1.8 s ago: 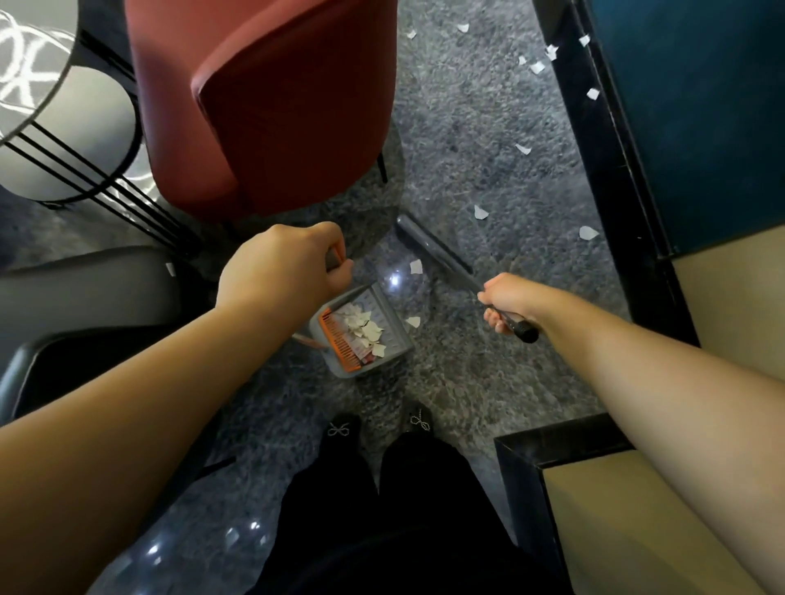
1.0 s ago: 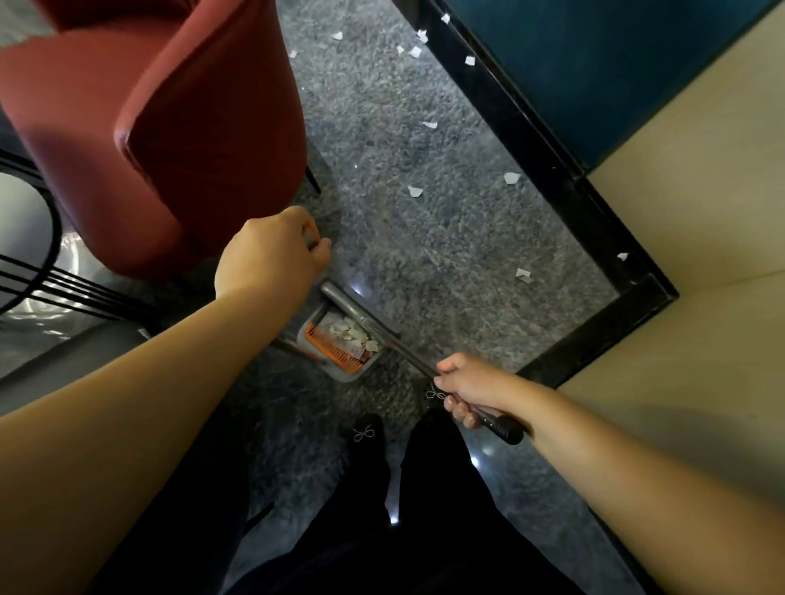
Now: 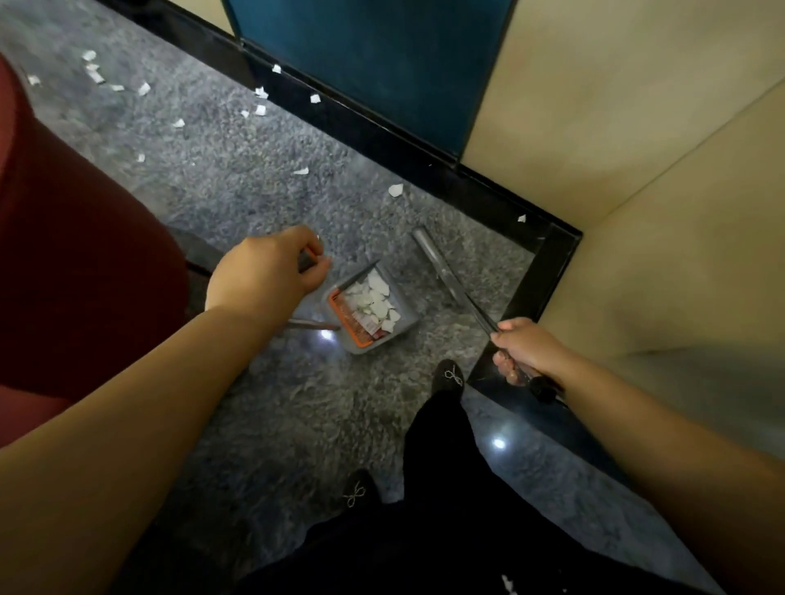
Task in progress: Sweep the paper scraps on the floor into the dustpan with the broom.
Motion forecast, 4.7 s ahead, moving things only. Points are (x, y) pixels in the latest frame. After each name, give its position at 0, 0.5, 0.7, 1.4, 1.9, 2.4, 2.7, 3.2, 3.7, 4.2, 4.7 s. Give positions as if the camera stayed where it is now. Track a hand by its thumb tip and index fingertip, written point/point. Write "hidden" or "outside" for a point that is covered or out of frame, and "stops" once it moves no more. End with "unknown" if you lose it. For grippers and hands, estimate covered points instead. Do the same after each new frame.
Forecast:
gray broom with metal handle: (466, 298) (529, 234) (523, 227) (495, 193) (572, 162) (614, 169) (596, 159) (520, 161) (453, 125) (419, 117) (357, 152)
gray and orange dustpan: (367, 309) (459, 213) (466, 198) (440, 174) (480, 128) (520, 107) (523, 101) (494, 94) (387, 106) (308, 106) (282, 121)
rounded white paper scrap: (395, 190) (395, 190) (395, 190) (395, 190) (395, 190) (395, 190) (395, 190) (395, 190) (395, 190) (395, 190) (333, 211)
left hand: (327, 258)/(313, 250) (454, 147)/(440, 147) (458, 134)/(445, 134) (435, 98)/(423, 97) (485, 56)/(473, 54) (505, 42)/(496, 38) (503, 45)/(493, 43) (453, 48)/(446, 47) (326, 60)/(315, 60) (251, 58)/(239, 59) (239, 62)/(227, 64)
right hand: (491, 337)/(491, 327) (548, 258)/(545, 257) (537, 252)/(538, 252) (519, 224)/(514, 224) (580, 193)/(585, 188) (615, 187)/(612, 187) (604, 176)/(605, 174) (546, 174)/(540, 180) (481, 142)/(473, 145) (433, 131)/(431, 138) (383, 167)/(381, 168)

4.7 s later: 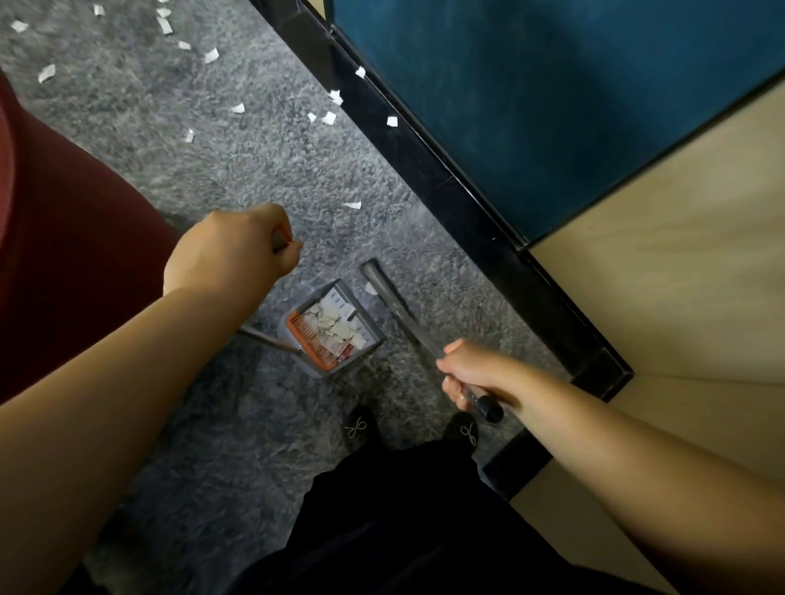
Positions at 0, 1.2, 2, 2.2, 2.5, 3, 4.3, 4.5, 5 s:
gray broom with metal handle: (415, 328) (364, 294) (348, 313) (364, 274) (387, 203) (377, 130) (365, 42) (374, 23) outside
gray and orange dustpan: (331, 326) (230, 376) (251, 341) (266, 303) (289, 216) (267, 120) outside outside outside
rounded white paper scrap: (370, 288) (275, 309) hidden hidden hidden hidden hidden hidden hidden
left hand: (298, 240)/(281, 239) (136, 321)/(115, 328) (171, 267)/(152, 272) (170, 243)/(148, 250) (194, 158)/(173, 163) (223, 28)/(205, 30) outside outside outside
right hand: (440, 362)/(437, 361) (399, 308)/(392, 304) (393, 309)/(386, 308) (411, 279)/(402, 273) (427, 215)/(421, 208) (408, 145)/(400, 145) (384, 50)/(389, 53) (391, 28)/(400, 43) outside

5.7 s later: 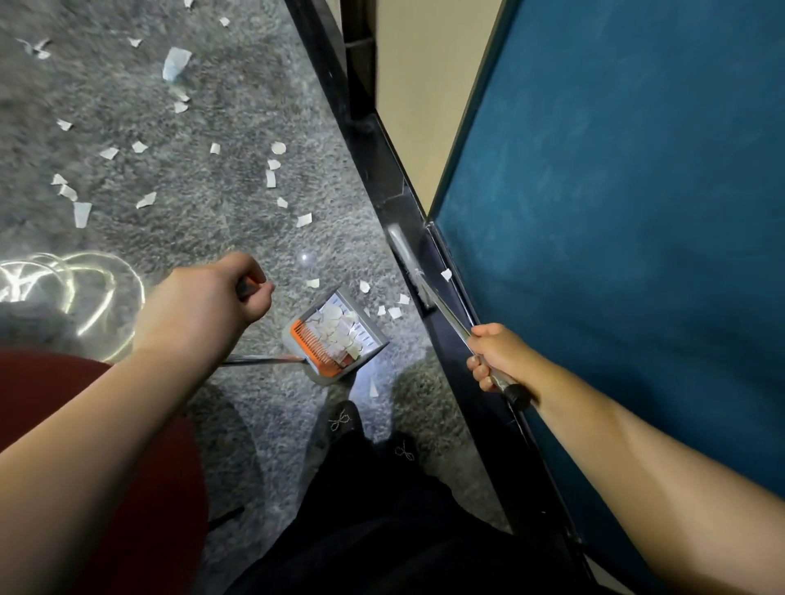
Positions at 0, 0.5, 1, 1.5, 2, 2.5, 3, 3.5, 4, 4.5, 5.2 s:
gray broom with metal handle: (444, 309) (452, 267) (434, 238) (418, 235) (408, 273) (315, 246) (315, 299) (338, 440) (282, 437) (239, 335) (251, 229)
gray and orange dustpan: (335, 335) (314, 278) (320, 251) (320, 252) (284, 260) (235, 287) (187, 362) (148, 470) (138, 476) (92, 421) (130, 291)
left hand: (271, 286)/(257, 284) (259, 241)/(245, 240) (259, 222)/(245, 218) (257, 225)/(243, 223) (213, 241)/(194, 240) (161, 278)/(141, 281) (114, 330)/(94, 334) (81, 419)/(60, 425) (73, 433)/(56, 438) (38, 399)/(19, 411) (59, 289)/(35, 300)
right hand: (468, 341)/(466, 327) (468, 297)/(471, 285) (454, 262)/(445, 252) (454, 263)/(451, 256) (431, 297)/(422, 294) (348, 262)/(334, 259) (346, 326)/(339, 318) (362, 475)/(352, 475) (307, 476)/(293, 468) (269, 365)/(255, 358) (290, 237)/(288, 236)

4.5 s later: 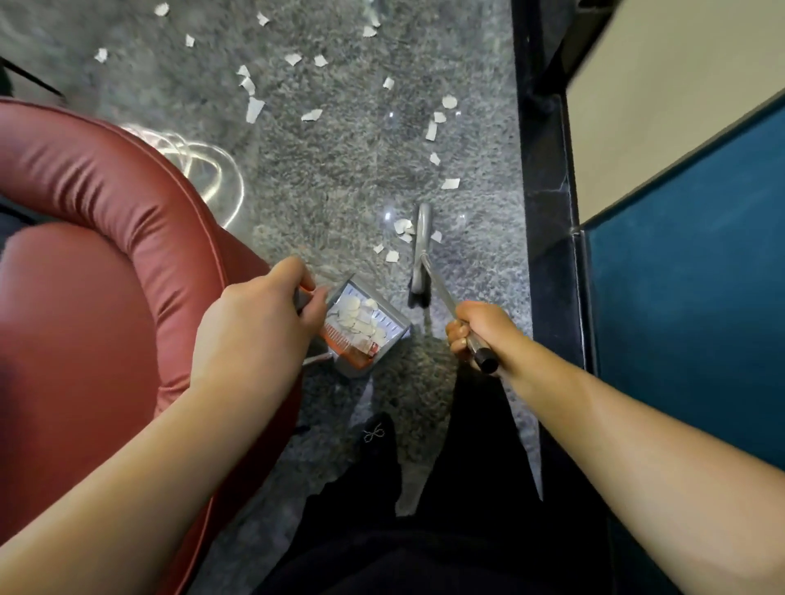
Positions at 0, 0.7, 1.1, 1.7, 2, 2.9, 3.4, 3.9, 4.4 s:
gray broom with metal handle: (439, 285) (466, 180) (462, 170) (414, 197) (415, 198) (475, 32) (501, 121) (528, 102) outside
gray and orange dustpan: (361, 325) (409, 210) (395, 212) (372, 227) (379, 191) (435, 27) (432, 88) (466, 29) outside
left hand: (325, 287)/(307, 292) (352, 185)/(334, 189) (340, 170)/(321, 179) (324, 187)/(309, 197) (344, 160)/(326, 169) (381, 22)/(372, 23) (373, 71)/(357, 68) (408, 12)/(395, 16) outside
right hand: (457, 324)/(448, 313) (509, 203)/(497, 200) (511, 209)/(503, 191) (471, 221)/(460, 208) (464, 202)/(452, 201) (525, 33)/(504, 37) (551, 125)/(534, 126) (579, 105)/(559, 110) outside

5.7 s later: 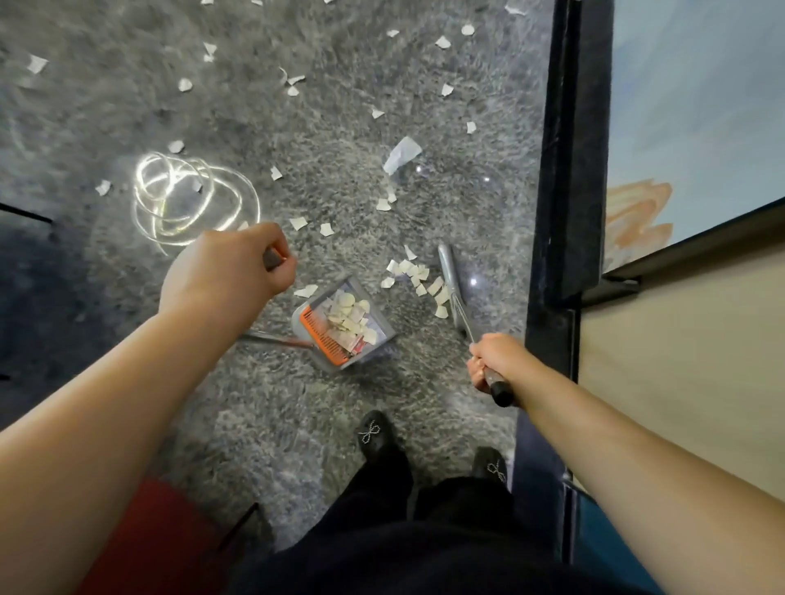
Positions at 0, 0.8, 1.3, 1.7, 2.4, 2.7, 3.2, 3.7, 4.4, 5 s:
gray broom with metal handle: (464, 319) (390, 297) (369, 342) (383, 330) (336, 222) (310, 164) (281, 198) (250, 294) (219, 263) (161, 155)
gray and orange dustpan: (343, 324) (289, 299) (308, 323) (287, 340) (205, 306) (199, 270) (175, 264) (159, 304) (112, 353) (29, 282)
left hand: (290, 257)/(279, 259) (275, 204)/(258, 209) (277, 228)/(263, 231) (230, 268)/(221, 272) (110, 275)/(103, 283) (106, 235)/(93, 242) (92, 241)/(80, 249) (83, 248)/(77, 256) outside outside
right hand: (471, 351)/(464, 332) (413, 335)/(410, 323) (399, 370)/(397, 351) (415, 356)/(413, 334) (371, 234)/(363, 225) (343, 173)/(326, 173) (321, 205)/(306, 204) (290, 299)/(278, 299) (253, 270)/(250, 259) (198, 160)/(181, 154)

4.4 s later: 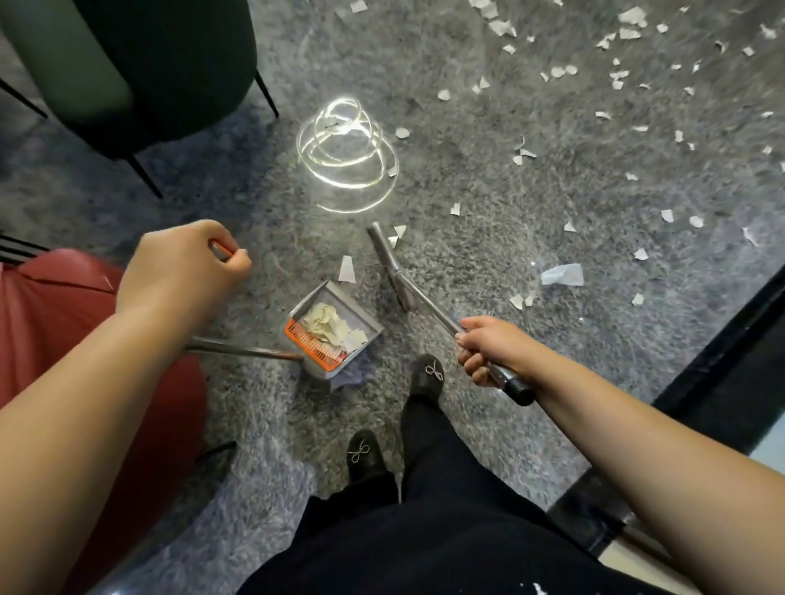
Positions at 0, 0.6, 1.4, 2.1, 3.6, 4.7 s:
gray broom with metal handle: (432, 307) (448, 188) (359, 231) (397, 261) (698, 254) (604, 220)
gray and orange dustpan: (331, 331) (311, 223) (281, 208) (309, 234) (648, 189) (597, 168)
large white paper scrap: (563, 275) (563, 275) (563, 275) (563, 275) (554, 276) (477, 269)
left hand: (244, 249)/(233, 257) (251, 147)/(239, 151) (257, 152)/(247, 155) (259, 161)/(247, 163) (646, 126)/(647, 121) (585, 95)/(584, 97)
right hand: (457, 339)/(453, 320) (470, 212)/(464, 200) (389, 253)/(379, 250) (422, 293)/(418, 279) (717, 283)/(701, 276) (624, 249)/(614, 238)

